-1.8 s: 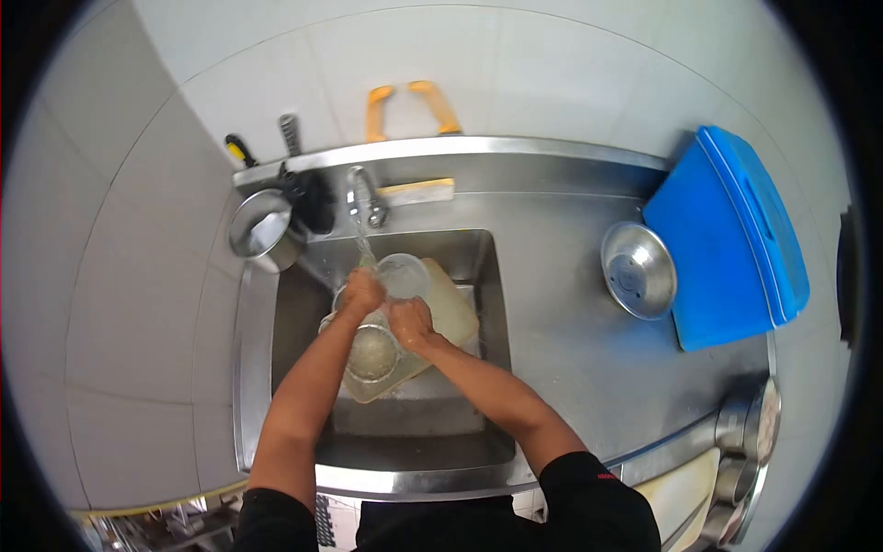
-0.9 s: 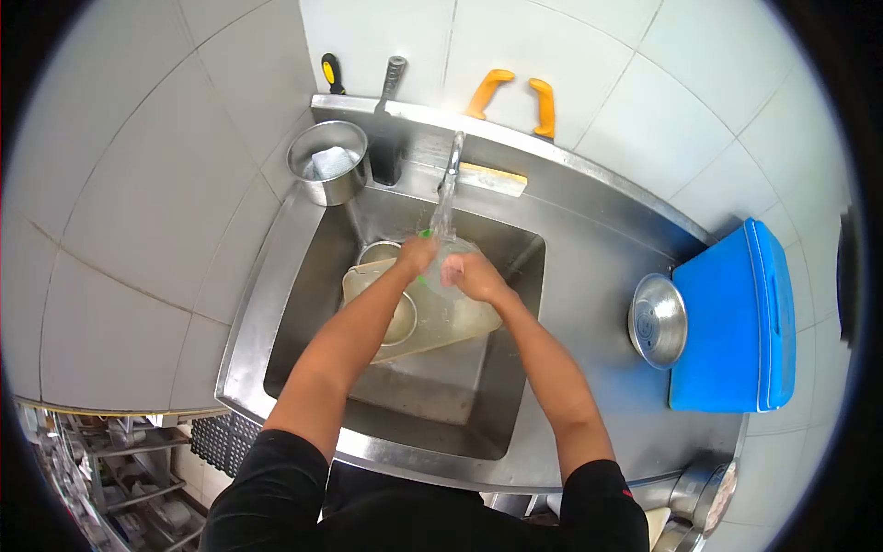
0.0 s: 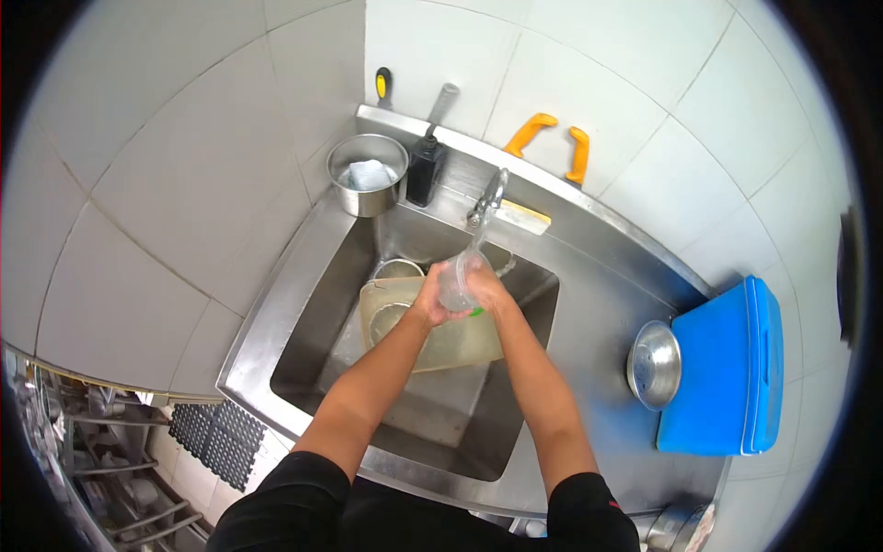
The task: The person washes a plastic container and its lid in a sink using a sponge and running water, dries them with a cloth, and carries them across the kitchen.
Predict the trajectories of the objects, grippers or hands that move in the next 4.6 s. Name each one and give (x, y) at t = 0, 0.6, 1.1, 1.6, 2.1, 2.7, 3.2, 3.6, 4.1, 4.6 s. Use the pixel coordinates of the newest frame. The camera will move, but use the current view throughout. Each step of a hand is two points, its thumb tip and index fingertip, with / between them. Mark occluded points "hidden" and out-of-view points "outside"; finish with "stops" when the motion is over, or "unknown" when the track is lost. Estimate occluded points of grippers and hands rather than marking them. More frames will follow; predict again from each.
clear round plastic container: (461, 282) (458, 284) (474, 285) (491, 292) (455, 279) (462, 282) (444, 277) (456, 290) (460, 271) (436, 291)
round green plastic lid: (473, 309) (470, 312) (473, 297) (456, 296) (456, 282) (468, 286) (451, 284) (469, 290) (470, 276) (446, 290)
left hand: (443, 260)/(467, 268) (439, 264)/(460, 268) (455, 255)/(478, 268) (457, 283)/(464, 282) (424, 257)/(460, 264) (438, 262)/(461, 265) (429, 258)/(446, 265) (436, 269)/(458, 275) (432, 258)/(459, 256) (405, 274)/(434, 276)
right hand: (454, 272)/(446, 266) (455, 270)/(447, 270) (475, 266)/(478, 268) (498, 304)/(498, 300) (472, 300)/(468, 297) (458, 243)/(457, 240) (462, 245)/(446, 274) (458, 257)/(462, 271) (453, 245)/(456, 244) (485, 245)/(490, 229)

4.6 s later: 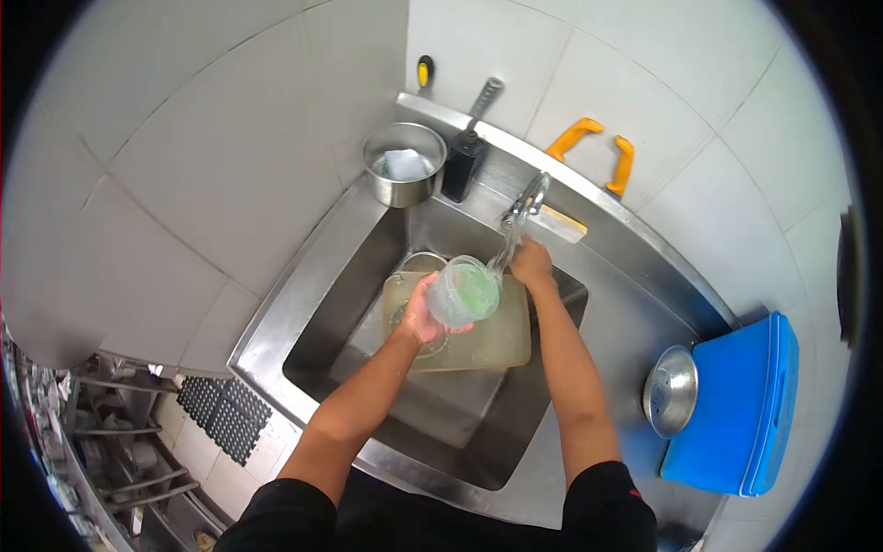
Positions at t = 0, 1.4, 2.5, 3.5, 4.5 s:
clear round plastic container: (464, 293) (182, 536) outside hidden hidden
round green plastic lid: (473, 293) (169, 529) outside hidden hidden
left hand: (433, 272)/(462, 276) (183, 550)/(174, 522) outside unknown
right hand: (518, 249)/(524, 233) (180, 466)/(185, 461) (201, 531)/(203, 520) unknown

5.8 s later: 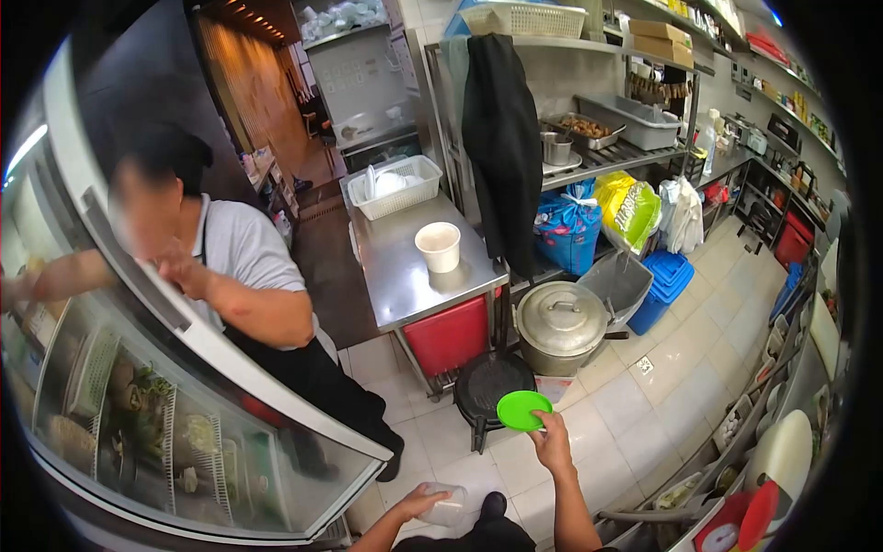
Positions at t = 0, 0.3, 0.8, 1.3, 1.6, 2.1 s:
clear round plastic container: (443, 505) (499, 457) (569, 447) (653, 391) (691, 384) (725, 334)
round green plastic lid: (523, 410) (567, 413) (637, 420) (723, 378) (727, 414) (768, 340)
left hand: (450, 494)/(433, 487) (504, 463)/(484, 431) (584, 444)/(578, 420) (655, 362)/(660, 389) (692, 358)/(695, 382) (733, 319)/(725, 323)
right hand: (532, 431)/(539, 414) (573, 423)/(575, 415) (644, 418)/(650, 413) (728, 381)/(729, 384) (726, 410)/(729, 415) (777, 337)/(774, 343)

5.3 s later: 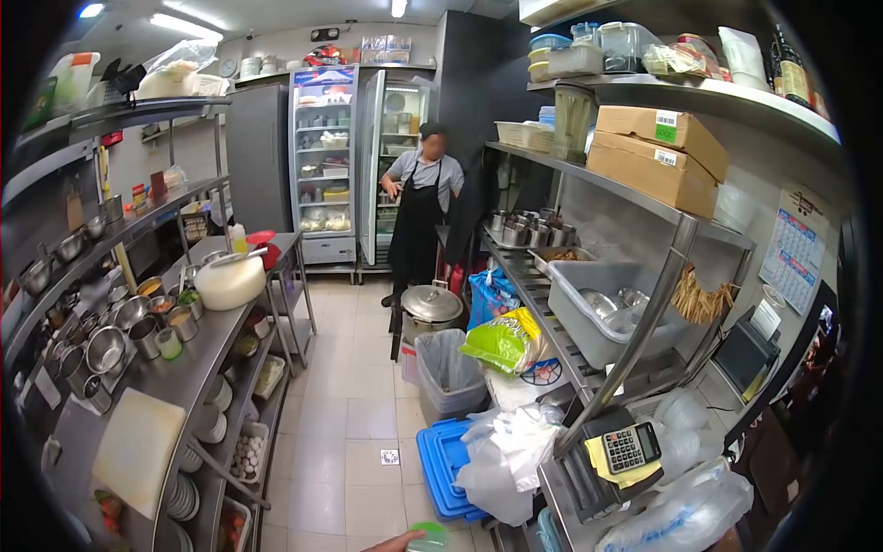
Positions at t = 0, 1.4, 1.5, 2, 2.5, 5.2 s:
round green plastic lid: (429, 535) (295, 479) (296, 477) (316, 472) (287, 447) hidden
left hand: (422, 532)/(432, 539) (290, 477)/(286, 477) (290, 475)/(287, 476) (318, 480)/(316, 474) (281, 434)/(275, 434) unknown
right hand: outside (382, 493)/(392, 486) (380, 497)/(392, 489) (392, 485)/(397, 480) (346, 438)/(361, 438) unknown

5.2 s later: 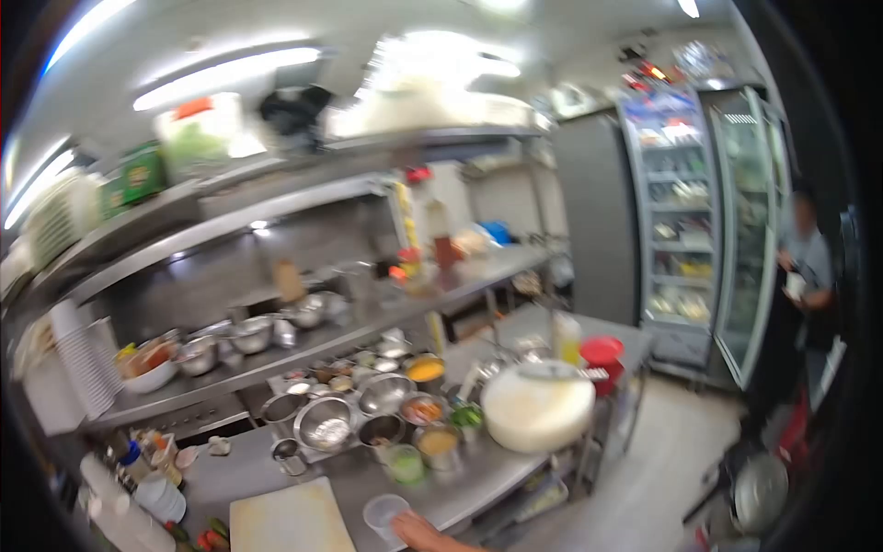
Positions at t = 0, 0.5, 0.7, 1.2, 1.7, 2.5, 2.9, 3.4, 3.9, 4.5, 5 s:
round green plastic lid: hidden hidden hidden (622, 507) (673, 441) (702, 403) (690, 346) (660, 303) (623, 304) (571, 296) (549, 309)

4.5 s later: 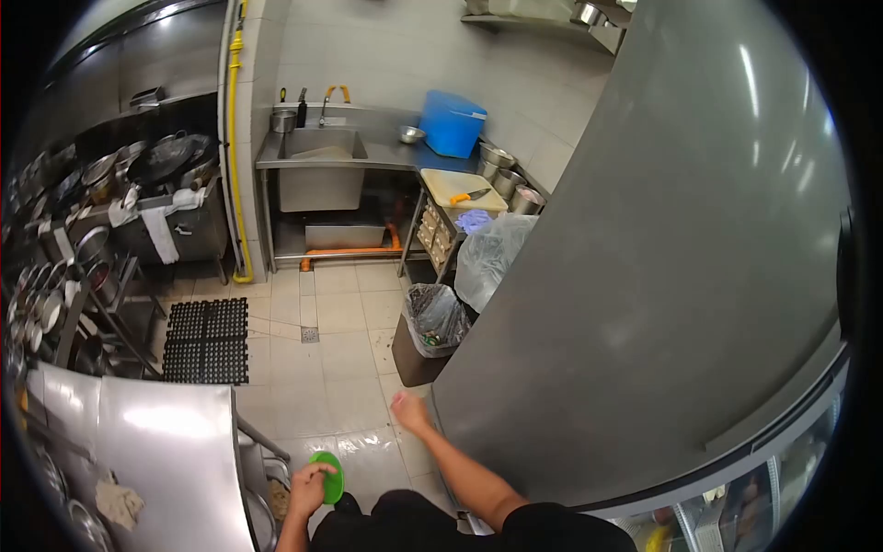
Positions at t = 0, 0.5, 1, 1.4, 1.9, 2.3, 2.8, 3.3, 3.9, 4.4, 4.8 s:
round green plastic lid: (326, 477) (308, 410) (313, 366) (327, 376) (308, 427) outside outside hidden hidden hidden hidden
lavender-blue cloth: (473, 221) (473, 221) (474, 218) (454, 218) (243, 295) (194, 479) outside hidden hidden hidden hidden
left hand: (320, 474)/(333, 471) (303, 403)/(301, 396) (316, 362)/(308, 370) (320, 353)/(312, 350) (298, 433)/(281, 425) outside outside unknown
right hand: (394, 400)/(397, 399) (435, 218)/(441, 219) (468, 227)/(477, 222) (448, 209)/(451, 203) (244, 264)/(226, 279) (163, 449)/(162, 484) outside unknown

